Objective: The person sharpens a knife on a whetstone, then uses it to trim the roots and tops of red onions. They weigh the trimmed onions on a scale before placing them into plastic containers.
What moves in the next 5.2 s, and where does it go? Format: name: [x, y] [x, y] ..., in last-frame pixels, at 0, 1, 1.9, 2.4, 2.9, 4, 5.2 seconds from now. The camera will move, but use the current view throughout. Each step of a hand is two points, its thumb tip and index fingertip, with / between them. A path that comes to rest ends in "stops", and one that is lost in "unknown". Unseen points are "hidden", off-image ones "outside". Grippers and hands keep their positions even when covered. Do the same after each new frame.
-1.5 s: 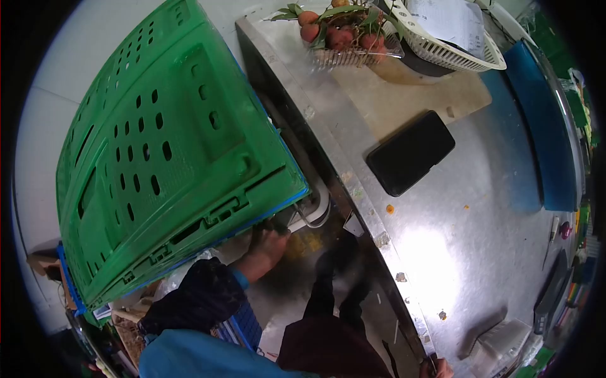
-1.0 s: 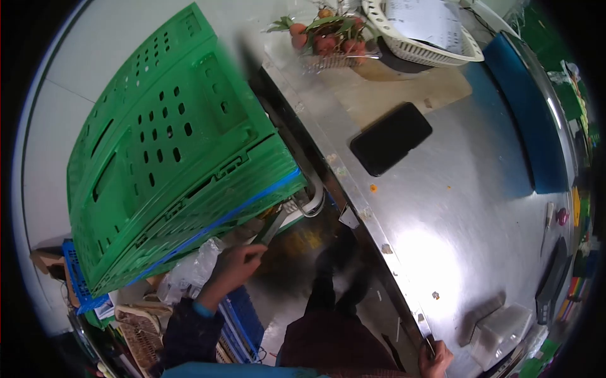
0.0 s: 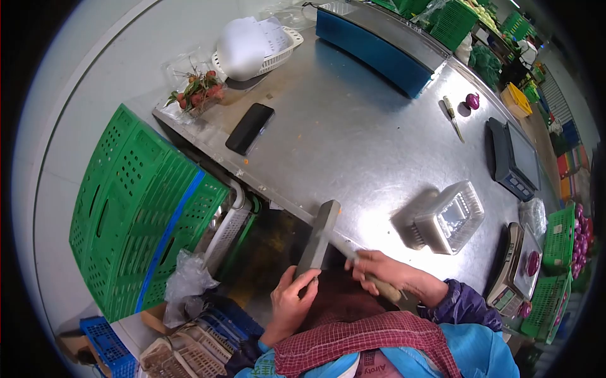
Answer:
curved knife with wooden handle: [358, 262] [356, 255] [348, 261] [357, 232] [348, 261] [353, 209] [330, 248]
right hand: [354, 262]/[350, 268] [351, 253]/[345, 257] [345, 257]/[339, 264] [348, 234]/[342, 238] [346, 258]/[341, 266] [369, 217]/[348, 202] [355, 250]/[329, 243]

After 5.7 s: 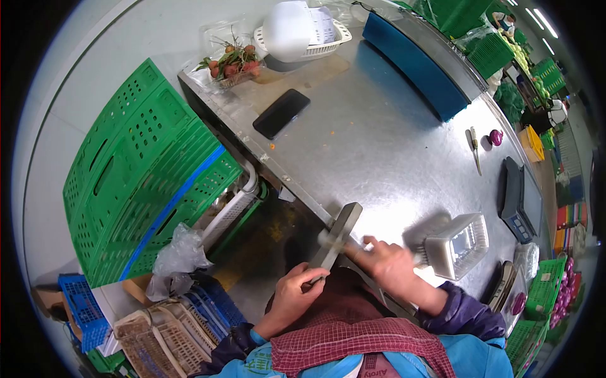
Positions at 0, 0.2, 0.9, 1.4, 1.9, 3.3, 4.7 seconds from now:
curved knife with wooden handle: [352, 250] [364, 248] [376, 240] [360, 267] [385, 222] [348, 255] [362, 255]
right hand: [370, 259]/[349, 246] [365, 260]/[355, 242] [375, 230]/[367, 224] [362, 263]/[353, 255] [382, 217]/[375, 206] [370, 256]/[346, 254] [361, 254]/[356, 242]

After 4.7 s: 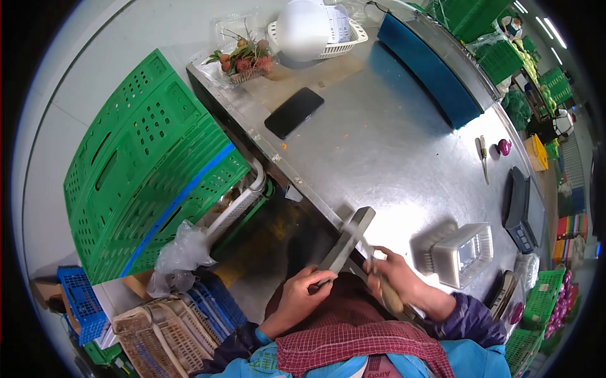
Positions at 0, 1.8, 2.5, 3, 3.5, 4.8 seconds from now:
curved knife with wooden handle: [373, 263] outside outside outside outside outside
red onion: hidden outside [499, 367] [504, 368] outside outside
left hand: [329, 283]/[332, 275] [422, 351]/[414, 354] [487, 363]/[491, 368] [508, 354]/[504, 355] [508, 366]/[500, 367] outside/[500, 371]
right hand: [373, 262]/[367, 249] outside outside outside outside/[499, 376] outside/[496, 377]

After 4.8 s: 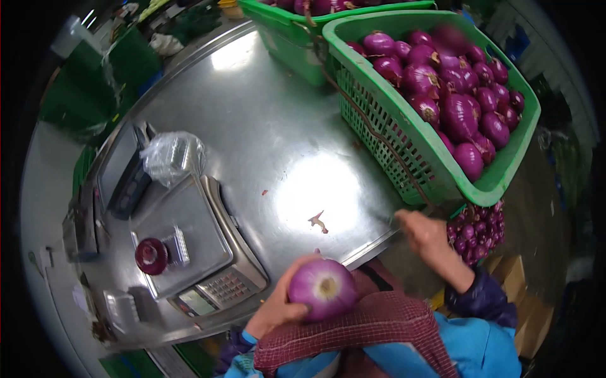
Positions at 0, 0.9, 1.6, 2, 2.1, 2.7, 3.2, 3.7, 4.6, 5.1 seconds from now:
curved knife with wooden handle: [401, 221] [349, 265] [349, 272] [345, 270] [349, 268] [335, 252] [336, 253] [332, 239] [374, 243] [352, 276]
red onion: [322, 290] [301, 274] [298, 275] [298, 279] [300, 281] [299, 281] [290, 280] [324, 276] [331, 267] [285, 268]
left hand: [313, 309]/[318, 255] [320, 288]/[290, 241] [311, 290]/[284, 242] [314, 293]/[285, 244] [316, 295]/[288, 247] [317, 303]/[284, 247] [310, 298]/[280, 243] [313, 294]/[283, 240] [310, 259]/[313, 235] [284, 253]/[308, 238]
right hand: [402, 227]/[398, 216] [355, 254]/[349, 242] [356, 261]/[351, 253] [353, 258]/[350, 252] [356, 255]/[354, 249] [320, 283]/[322, 243] [333, 282]/[319, 246] [322, 272]/[323, 236] [356, 267]/[346, 238] [345, 282]/[323, 270]

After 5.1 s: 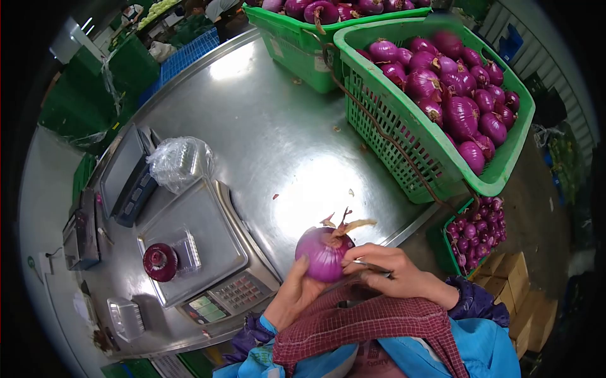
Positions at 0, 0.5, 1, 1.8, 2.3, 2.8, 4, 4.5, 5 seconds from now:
curved knife with wooden handle: [374, 268] [359, 269] [364, 271] [377, 251] [364, 284] [366, 271] [432, 279] hidden hidden
red onion: [325, 254] [331, 267] [339, 274] [335, 267] [332, 281] [333, 295] [410, 281] [492, 173] [511, 127]
left hand: [306, 251]/[325, 237] [317, 276]/[328, 249] [324, 279]/[335, 252] [326, 285]/[324, 239] [313, 290]/[327, 260] [311, 301]/[333, 273] [384, 287]/[387, 258] unknown
right hand: [366, 275]/[347, 264] [368, 253]/[373, 252] [367, 257]/[362, 248] [367, 260]/[365, 242] [372, 266]/[366, 257] [372, 256]/[365, 248] [425, 285]/[415, 281] unknown

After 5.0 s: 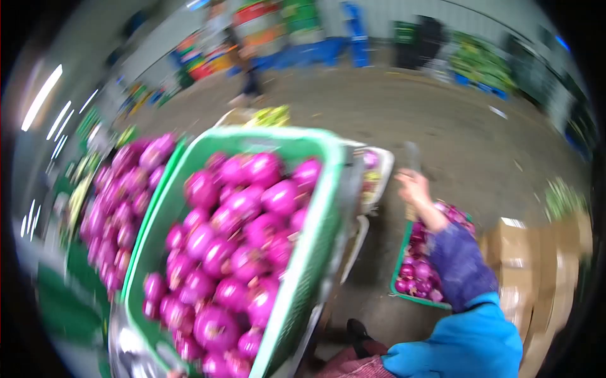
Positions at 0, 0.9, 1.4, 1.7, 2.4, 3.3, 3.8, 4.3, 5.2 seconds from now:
curved knife with wooden handle: hidden [383, 306] [364, 351] outside outside outside outside outside outside
red onion with loose skin: [177, 315] [182, 314] [142, 339] outside outside outside outside outside outside

